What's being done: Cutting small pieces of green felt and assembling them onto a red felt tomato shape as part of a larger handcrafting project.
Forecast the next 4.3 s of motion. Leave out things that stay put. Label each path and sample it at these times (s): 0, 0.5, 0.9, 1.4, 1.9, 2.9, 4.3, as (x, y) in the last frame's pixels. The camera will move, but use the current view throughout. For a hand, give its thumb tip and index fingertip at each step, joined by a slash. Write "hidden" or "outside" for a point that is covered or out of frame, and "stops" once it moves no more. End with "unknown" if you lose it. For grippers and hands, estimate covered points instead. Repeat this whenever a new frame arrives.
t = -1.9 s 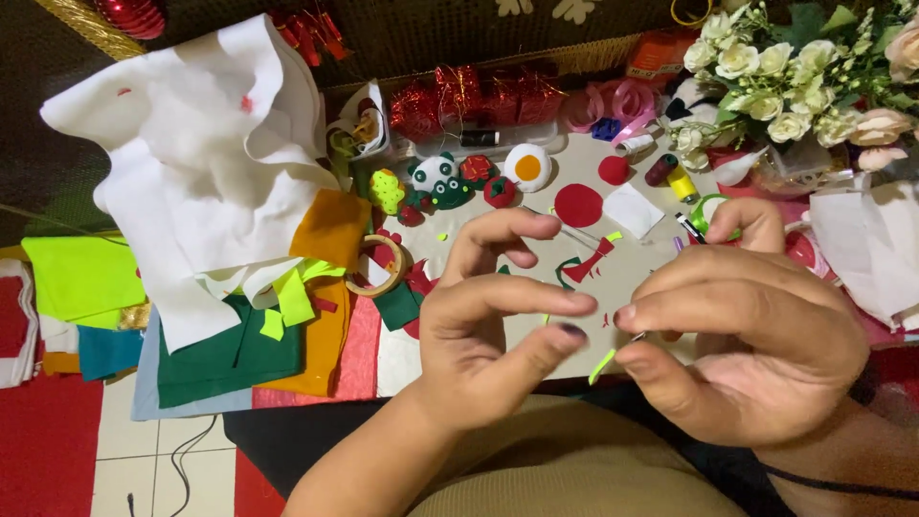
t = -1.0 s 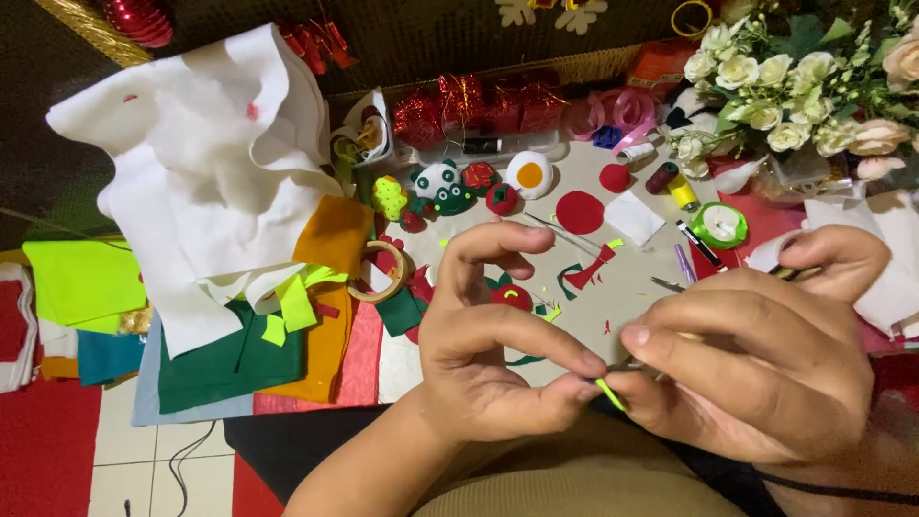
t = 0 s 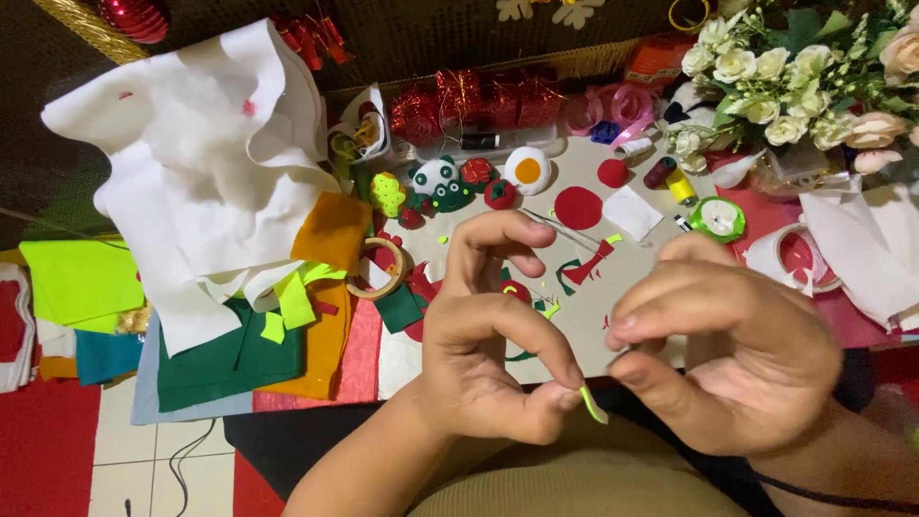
neon green felt strip: (592, 404) (592, 405) (594, 403) (598, 403) (598, 407) (491, 266) (504, 291)
yellow utility knife: (670, 347) (605, 355) (602, 354) (604, 353) (611, 357) (597, 249) hidden
left hand: (576, 392)/(564, 379) (579, 390)/(565, 377) (582, 389)/(567, 375) (586, 388)/(569, 375) (587, 393)/(573, 379) (486, 270)/(484, 263) (497, 299)/(497, 289)
right hand: (609, 364)/(635, 330) (599, 380)/(607, 349) (602, 378)/(611, 347) (602, 376)/(611, 349) (604, 384)/(611, 353) (572, 244)/(586, 245) (518, 295)/(518, 297)

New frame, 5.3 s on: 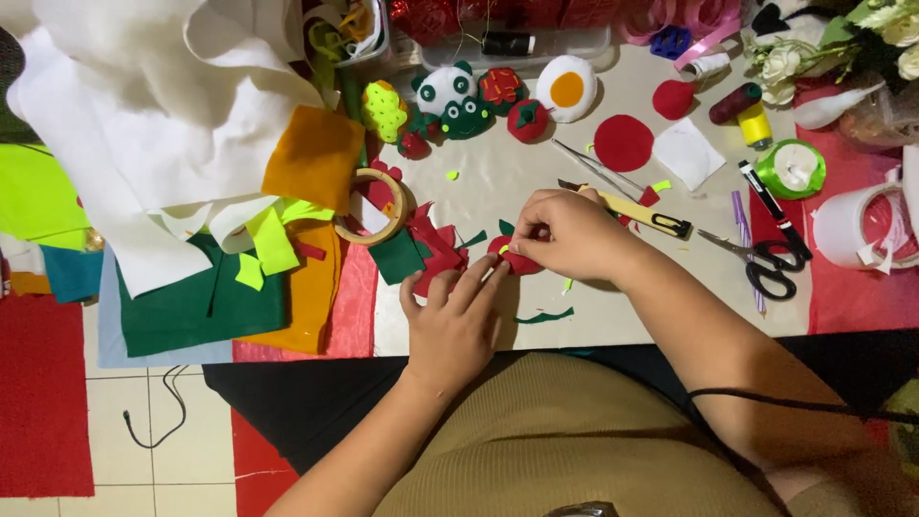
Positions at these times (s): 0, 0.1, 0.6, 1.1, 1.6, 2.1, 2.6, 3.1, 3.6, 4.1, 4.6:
red felt tomato with green leaves: (515, 254) (515, 255) (516, 255) (519, 254) (528, 252) (526, 248) (528, 248) (528, 243) (533, 247) stops
left hand: (482, 304)/(507, 260) (483, 306)/(508, 261) (483, 307)/(505, 263) (486, 307)/(505, 265) (517, 274)/(501, 247) (521, 269)/(505, 256) stops
right hand: (519, 248)/(526, 252) (518, 248)/(526, 251) (519, 247)/(525, 254) (528, 241)/(527, 245) (558, 258)/(553, 259) (536, 264)/(538, 266) (533, 264)/(538, 268) (528, 256)/(542, 263) (548, 265)/(544, 249) (540, 268)/(538, 256) (532, 255)/(539, 252)

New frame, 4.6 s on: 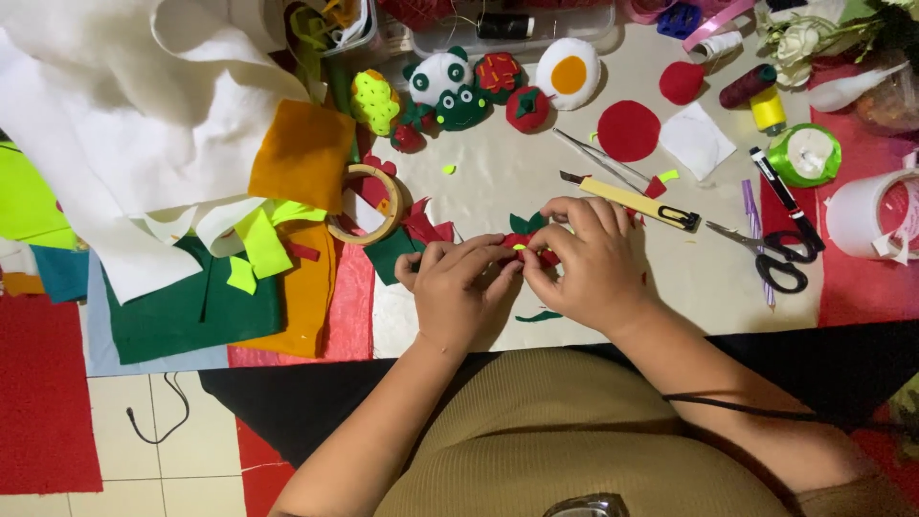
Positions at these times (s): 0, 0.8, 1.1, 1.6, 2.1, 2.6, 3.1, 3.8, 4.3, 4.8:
left hand: (524, 262)/(517, 248) (522, 262)/(515, 249) (523, 262)/(518, 246) (523, 261)/(516, 244) (518, 262)/(504, 241) (525, 257)/(514, 246) (522, 262)/(519, 242) (520, 260)/(524, 238) (518, 262)/(533, 245) (513, 261)/(513, 223)
right hand: (530, 251)/(537, 247) (525, 247)/(538, 256) (553, 249)/(553, 240) (547, 251)/(535, 254) (547, 253)/(532, 246) (545, 255)/(536, 252) (553, 251)/(550, 234) (553, 245)/(562, 250) (554, 244)/(561, 246) (556, 252)/(554, 237)

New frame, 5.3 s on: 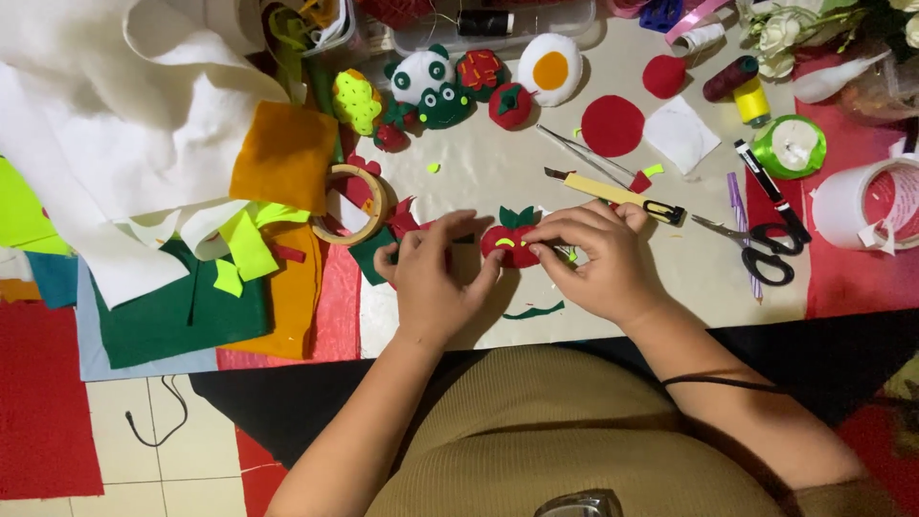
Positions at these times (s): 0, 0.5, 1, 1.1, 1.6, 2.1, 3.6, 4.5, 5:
left hand: (500, 254)/(475, 213) (508, 246)/(490, 209) (501, 249)/(486, 244) (501, 246)/(490, 245) (493, 245)/(484, 247) (496, 236)/(482, 234) (506, 254)/(506, 228) (496, 253)/(522, 242) (507, 257)/(522, 240)
right hand: (537, 246)/(531, 240) (539, 249)/(544, 236) (537, 248)/(544, 237) (536, 249)/(542, 236) (535, 250)/(539, 238) (535, 249)/(538, 239) (530, 251)/(525, 237) (536, 239)/(542, 232) (556, 235)/(564, 227)

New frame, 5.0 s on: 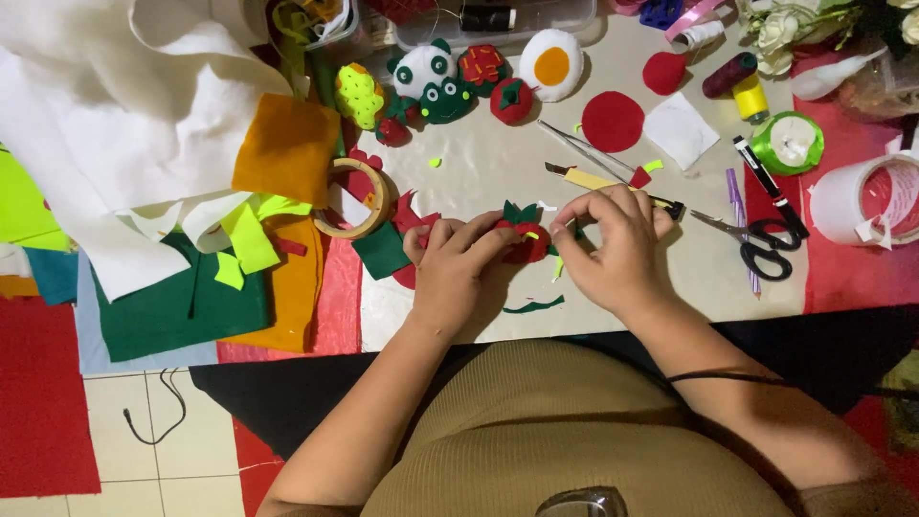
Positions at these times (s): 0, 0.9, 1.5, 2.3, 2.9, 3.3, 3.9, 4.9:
neon green felt strip: (531, 236) (529, 236) (527, 236) (537, 241) hidden hidden hidden (546, 219)
left hand: (509, 252)/(523, 236) (503, 254)/(524, 238) (509, 249)/(497, 218) (517, 252)/(504, 214) (517, 245)/(511, 225) (518, 245)/(510, 227) (513, 239)/(505, 221) (518, 248)/(520, 220)
right hand: (557, 231)/(566, 223) (543, 238)/(555, 246) (544, 238)/(552, 234) (547, 243)/(551, 239) (531, 239)/(531, 231) (529, 240)/(528, 230) (528, 238)/(527, 230) (563, 222)/(564, 216)

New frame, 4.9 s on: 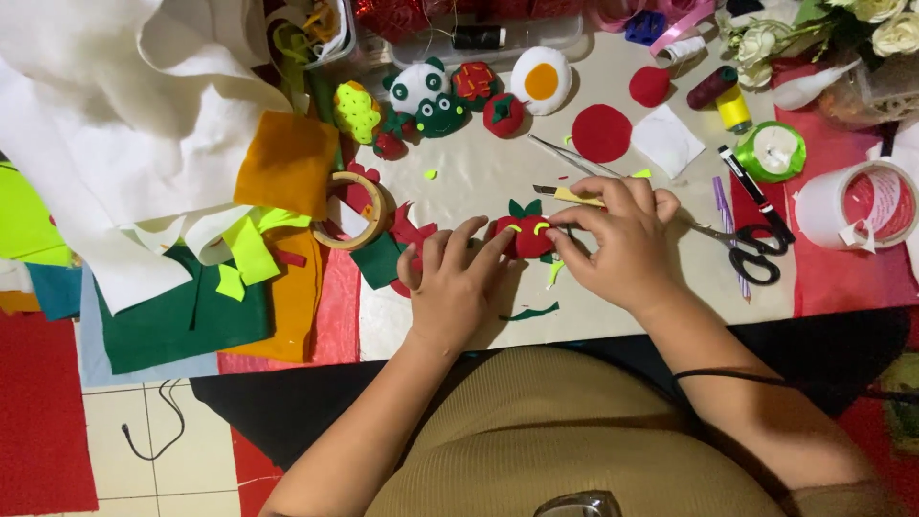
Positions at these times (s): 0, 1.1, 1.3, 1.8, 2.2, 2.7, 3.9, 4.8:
neon green felt strip: (540, 227) (779, 202) (760, 226) (635, 274) (630, 282) (573, 255) (669, 337) (661, 344)
small piece of white tape: hidden hidden hidden hidden hidden (889, 232) (765, 245) (659, 326)
left hand: (513, 255)/(515, 228) (523, 253)/(515, 219) (575, 286)/(576, 257) (627, 296)/(622, 284) (621, 298)/(617, 292) (563, 268)/(558, 261) (645, 346)/(649, 342) (636, 362)/(634, 348)
right hand: (556, 229)/(557, 223) (784, 217)/(796, 223) (773, 241)/(781, 238) (645, 280)/(654, 279) (635, 302)/(646, 261) (883, 245)/(907, 236) (789, 259)/(802, 235) (702, 350)/(715, 302)

